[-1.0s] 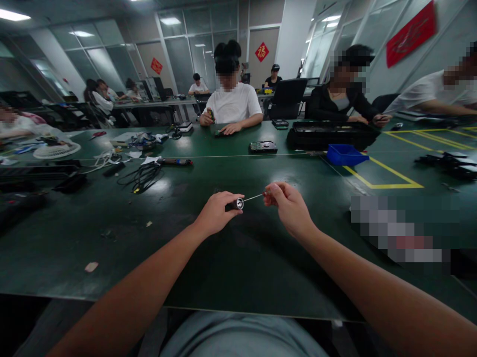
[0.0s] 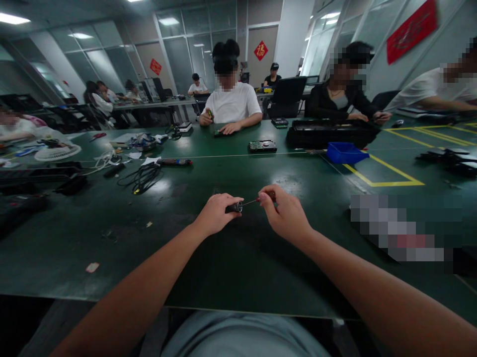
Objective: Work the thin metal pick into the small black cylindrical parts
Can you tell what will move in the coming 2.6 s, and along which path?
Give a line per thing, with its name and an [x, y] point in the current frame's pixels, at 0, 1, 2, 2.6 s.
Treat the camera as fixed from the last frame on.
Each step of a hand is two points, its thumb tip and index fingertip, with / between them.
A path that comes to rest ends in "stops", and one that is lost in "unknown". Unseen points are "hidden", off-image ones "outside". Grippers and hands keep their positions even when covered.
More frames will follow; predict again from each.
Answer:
left hand: [239, 214]/[244, 200] [238, 214]/[243, 200] [238, 208]/[239, 198] [243, 218]/[245, 211]

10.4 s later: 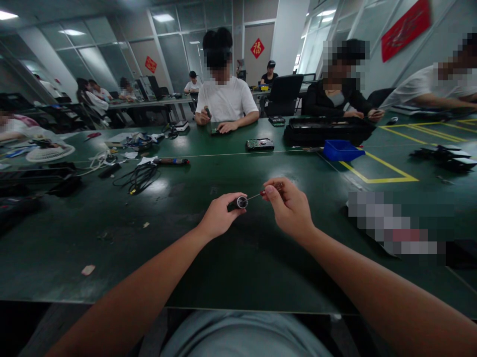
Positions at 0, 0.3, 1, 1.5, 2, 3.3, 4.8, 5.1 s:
right hand: [267, 187]/[264, 188] [258, 194]/[265, 197] [262, 191]/[260, 193] [262, 191]/[259, 193] [267, 189]/[262, 188] [262, 191]/[263, 194] stops

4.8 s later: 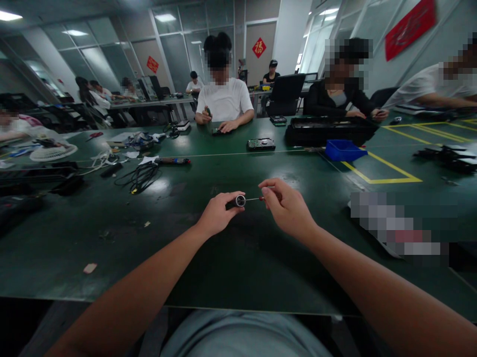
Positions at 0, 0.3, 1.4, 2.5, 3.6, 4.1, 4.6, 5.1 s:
right hand: [264, 189]/[259, 188] [262, 191]/[261, 189] [267, 191]/[262, 191] [271, 178]/[267, 185] [260, 195]/[258, 196] [264, 190]/[260, 188] stops

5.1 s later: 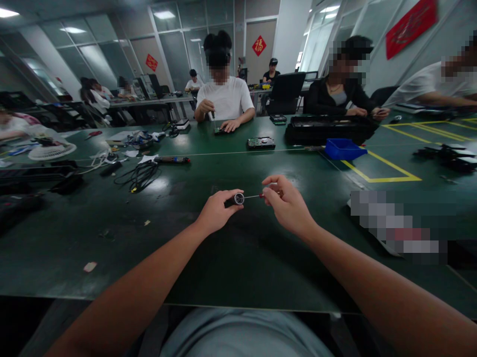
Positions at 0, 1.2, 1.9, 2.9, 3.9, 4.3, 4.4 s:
right hand: [264, 188]/[262, 187] [271, 180]/[269, 186] [263, 190]/[261, 192] [268, 185]/[262, 189] [265, 183]/[263, 186] [272, 179]/[269, 186] [272, 177]/[269, 184]

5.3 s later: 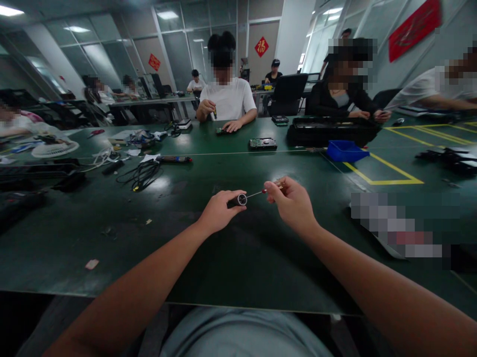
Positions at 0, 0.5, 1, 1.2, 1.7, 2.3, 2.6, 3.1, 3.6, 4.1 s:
right hand: [265, 183]/[268, 191] [267, 185]/[262, 191] [268, 187]/[263, 185] [268, 187]/[262, 191] [267, 189]/[263, 191] [271, 180]/[269, 188] [276, 177]/[273, 183] [268, 185]/[266, 189] [266, 189]/[264, 191] [263, 191]/[261, 194]

